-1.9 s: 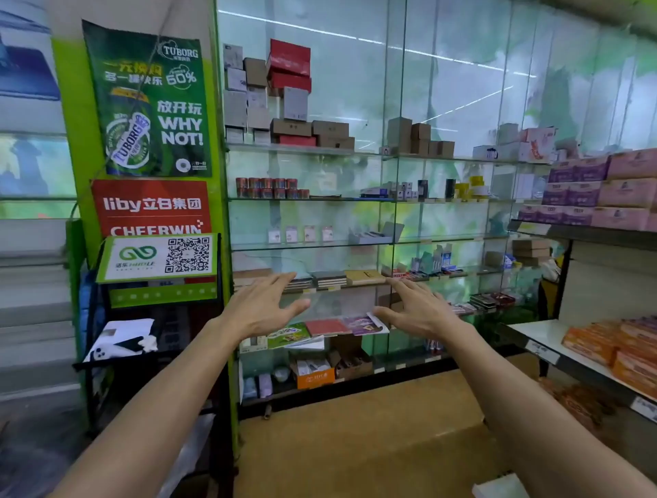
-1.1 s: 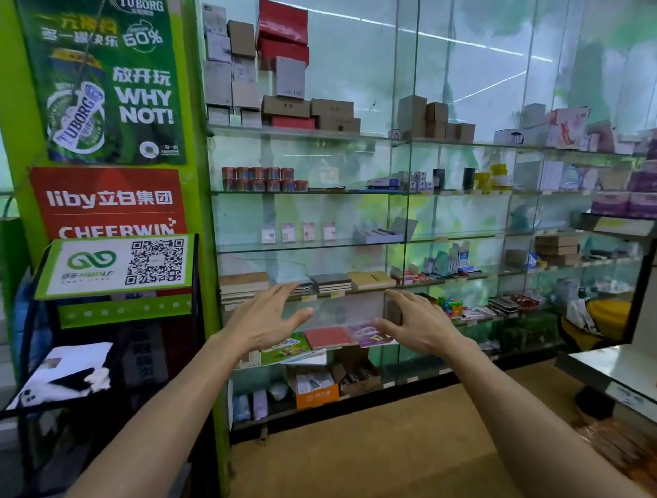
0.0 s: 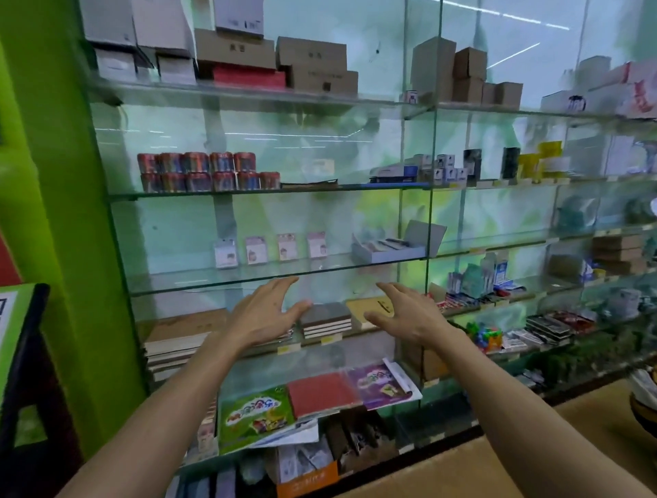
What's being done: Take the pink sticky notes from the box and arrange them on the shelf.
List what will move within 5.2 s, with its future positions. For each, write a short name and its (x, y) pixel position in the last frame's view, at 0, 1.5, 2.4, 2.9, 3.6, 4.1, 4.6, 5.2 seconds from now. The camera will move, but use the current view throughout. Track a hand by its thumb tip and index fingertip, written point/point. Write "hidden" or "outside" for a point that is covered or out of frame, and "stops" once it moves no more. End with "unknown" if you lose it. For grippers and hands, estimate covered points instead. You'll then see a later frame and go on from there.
pink sticky note pack: hidden (357, 239) (335, 233) (318, 232) (313, 237) (318, 244) stops
left hand: (310, 298)/(297, 272) (332, 241)/(330, 235) (322, 230)/(323, 234) (310, 234)/(309, 232) (303, 243)/(303, 240) (301, 244)/(303, 243) (308, 243)/(311, 242) (349, 240)/(352, 238)
right hand: (366, 311)/(379, 279) (357, 245)/(365, 241) (342, 230)/(342, 233) (330, 234)/(324, 229) (321, 239)/(321, 238) (324, 245)/(326, 243) (332, 240)/(334, 239) (382, 242)/(387, 235)

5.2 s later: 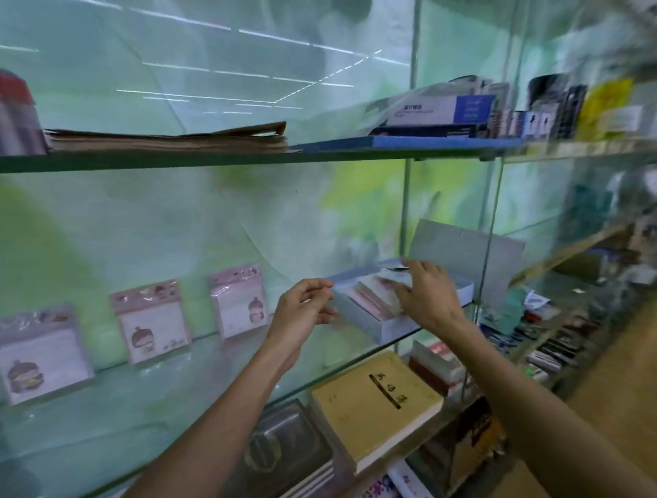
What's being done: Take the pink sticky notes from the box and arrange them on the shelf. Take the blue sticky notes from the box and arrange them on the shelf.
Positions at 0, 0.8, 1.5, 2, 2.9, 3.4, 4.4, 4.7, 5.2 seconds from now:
blue sticky note pack: hidden (349, 252) (190, 286) (65, 334) outside outside stops
lilac sticky note pack: hidden hidden hidden hidden hidden hidden (368, 297) (378, 255) (320, 269)
left hand: (325, 293)/(332, 288) (311, 258)/(309, 253) (147, 273)/(152, 275) outside outside outside (314, 294)/(319, 298) (309, 294)/(315, 296) (263, 293)/(269, 296)
right hand: (398, 285)/(405, 266) (382, 258)/(369, 259) (249, 294)/(239, 299) (93, 360)/(101, 355) outside (52, 360)/(51, 358) (358, 292)/(391, 307) (393, 259)/(400, 278) (340, 263)/(330, 269)

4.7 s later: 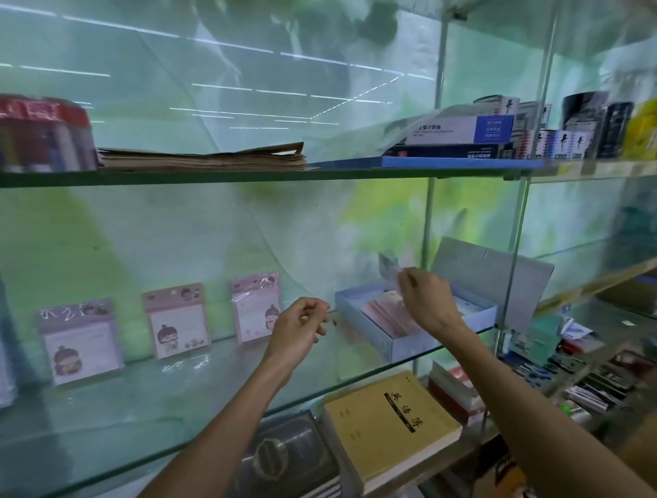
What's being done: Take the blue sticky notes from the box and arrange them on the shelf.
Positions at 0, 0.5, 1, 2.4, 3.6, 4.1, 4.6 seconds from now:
lilac sticky note pack: (390, 271) (334, 280) (243, 322) (100, 340) (81, 345) stops
pink sticky note pack: hidden hidden hidden hidden (380, 304) (371, 278) (297, 297)
left hand: (321, 305)/(327, 308) (276, 301)/(282, 305) (195, 296)/(201, 297) (16, 379)/(24, 374) (299, 304)/(307, 302) (322, 277)/(323, 276) (268, 275)/(272, 278)
right hand: (407, 276)/(413, 296) (353, 276)/(342, 282) (257, 313)/(249, 318) (94, 299)/(92, 295) (374, 309)/(401, 326) (394, 266)/(383, 277) (336, 287)/(325, 291)

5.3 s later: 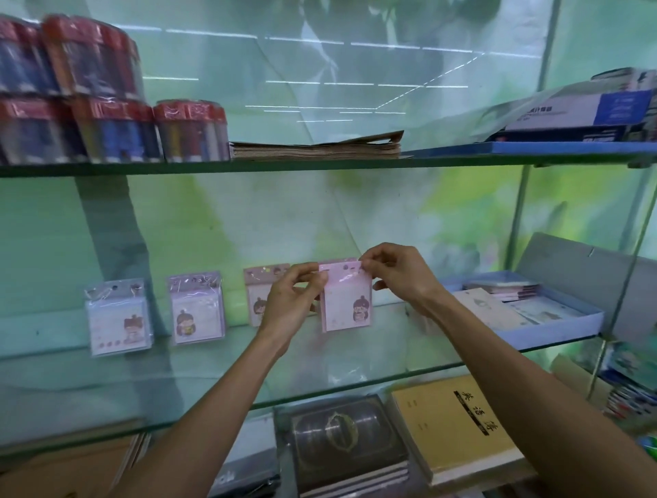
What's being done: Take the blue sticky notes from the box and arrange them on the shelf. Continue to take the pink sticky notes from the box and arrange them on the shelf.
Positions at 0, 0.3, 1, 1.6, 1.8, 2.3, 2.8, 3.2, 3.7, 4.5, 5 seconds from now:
pink sticky note pack: (346, 295) (340, 292) (339, 283) stops
peach-pink sticky note pack: (491, 309) (491, 309) (482, 301) (476, 295) (494, 264) (430, 275) (324, 282) (286, 287) (265, 298) (271, 291) (271, 291)
left hand: (321, 273)/(320, 267) (297, 280)/(301, 283) (347, 290)/(353, 292) (436, 285)/(442, 288) (425, 269)/(430, 269) (382, 257)/(386, 254) (292, 254)/(296, 249) (256, 255)/(258, 252) (240, 283)/(245, 276) (317, 286)/(325, 281) (441, 280)/(450, 278)
right hand: (365, 264)/(362, 264) (357, 265)/(355, 266) (419, 268)/(419, 266) (473, 311)/(476, 296) (497, 257)/(481, 259) (442, 266)/(410, 269) (358, 288)/(345, 289) (312, 305)/(312, 299) (290, 312)/(293, 313) (396, 277)/(392, 278) (515, 289)/(496, 263)

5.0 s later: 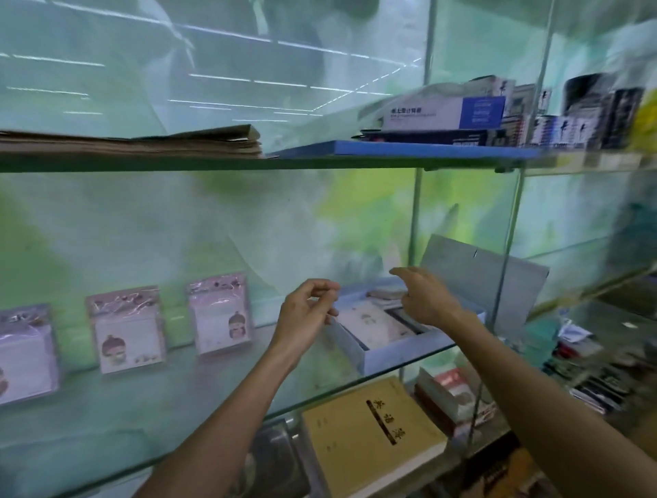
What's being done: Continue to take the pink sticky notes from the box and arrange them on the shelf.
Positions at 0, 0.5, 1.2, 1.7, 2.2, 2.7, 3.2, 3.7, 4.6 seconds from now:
lilac sticky note pack: hidden (369, 271) (276, 280) (171, 327) (7, 361) outside (3, 357) stops
pink sticky note pack: (372, 323) (372, 323) (372, 323) (372, 323) (372, 323) (372, 323) (372, 323) (362, 314) (339, 291)
left hand: (331, 294)/(339, 291) (329, 280)/(337, 291) (256, 289)/(253, 280) (144, 335)/(141, 322) outside outside (11, 358)/(30, 356) (242, 311)/(250, 308) (305, 261)/(315, 278)
right hand: (410, 296)/(393, 269) (395, 271)/(384, 264) (339, 268)/(322, 252) (195, 288)/(189, 287) (32, 313)/(25, 315) (22, 315)/(14, 315) (103, 313)/(92, 317) (317, 303)/(315, 299) (340, 292)/(345, 288)

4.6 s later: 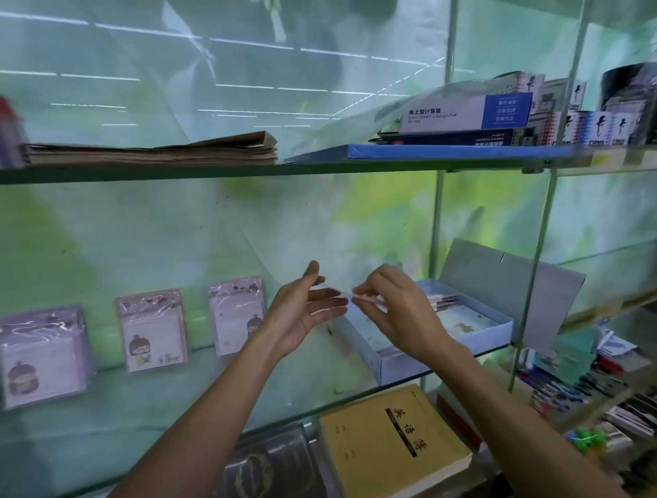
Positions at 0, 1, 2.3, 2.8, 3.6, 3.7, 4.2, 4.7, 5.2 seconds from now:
pink sticky note pack: (354, 297) (281, 310) (243, 325) stops
blue sticky note pack: hidden hidden (378, 324) (383, 294) (292, 285) (275, 293) (167, 339) outside outside
left hand: (320, 266)/(331, 283) (264, 268)/(267, 261) (298, 312)/(305, 308) (327, 303)/(335, 298) (254, 277)/(260, 279) (239, 270)/(244, 276) (150, 290)/(142, 316) outside outside
right hand: (356, 297)/(361, 294) (304, 314)/(308, 310) (375, 348)/(363, 311) (395, 286)/(401, 297) (315, 303)/(308, 303) (292, 323)/(286, 321) (200, 294)/(201, 297) (24, 324)/(22, 328) outside

